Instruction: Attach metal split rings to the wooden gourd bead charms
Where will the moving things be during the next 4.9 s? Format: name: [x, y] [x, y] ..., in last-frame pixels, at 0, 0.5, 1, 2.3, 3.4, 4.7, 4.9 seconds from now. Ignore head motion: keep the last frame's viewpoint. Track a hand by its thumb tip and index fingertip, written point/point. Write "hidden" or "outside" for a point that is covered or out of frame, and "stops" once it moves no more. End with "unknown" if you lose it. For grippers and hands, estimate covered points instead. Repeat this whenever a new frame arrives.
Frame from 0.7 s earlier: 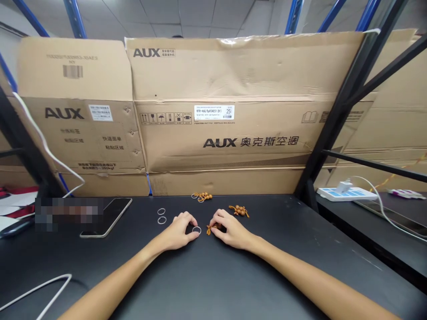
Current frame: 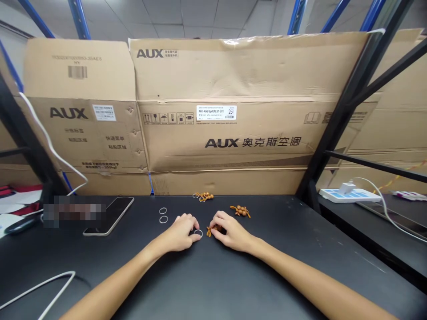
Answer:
metal split ring: [198, 233] [197, 231] [198, 228] [199, 225] [202, 224] [207, 227] [207, 227]
left hand: [200, 235]/[198, 232] [199, 232]/[199, 230] [199, 231]/[201, 226] [202, 222]/[204, 222] [204, 223]/[204, 227] [209, 234]/[205, 239] [207, 232]/[207, 237]

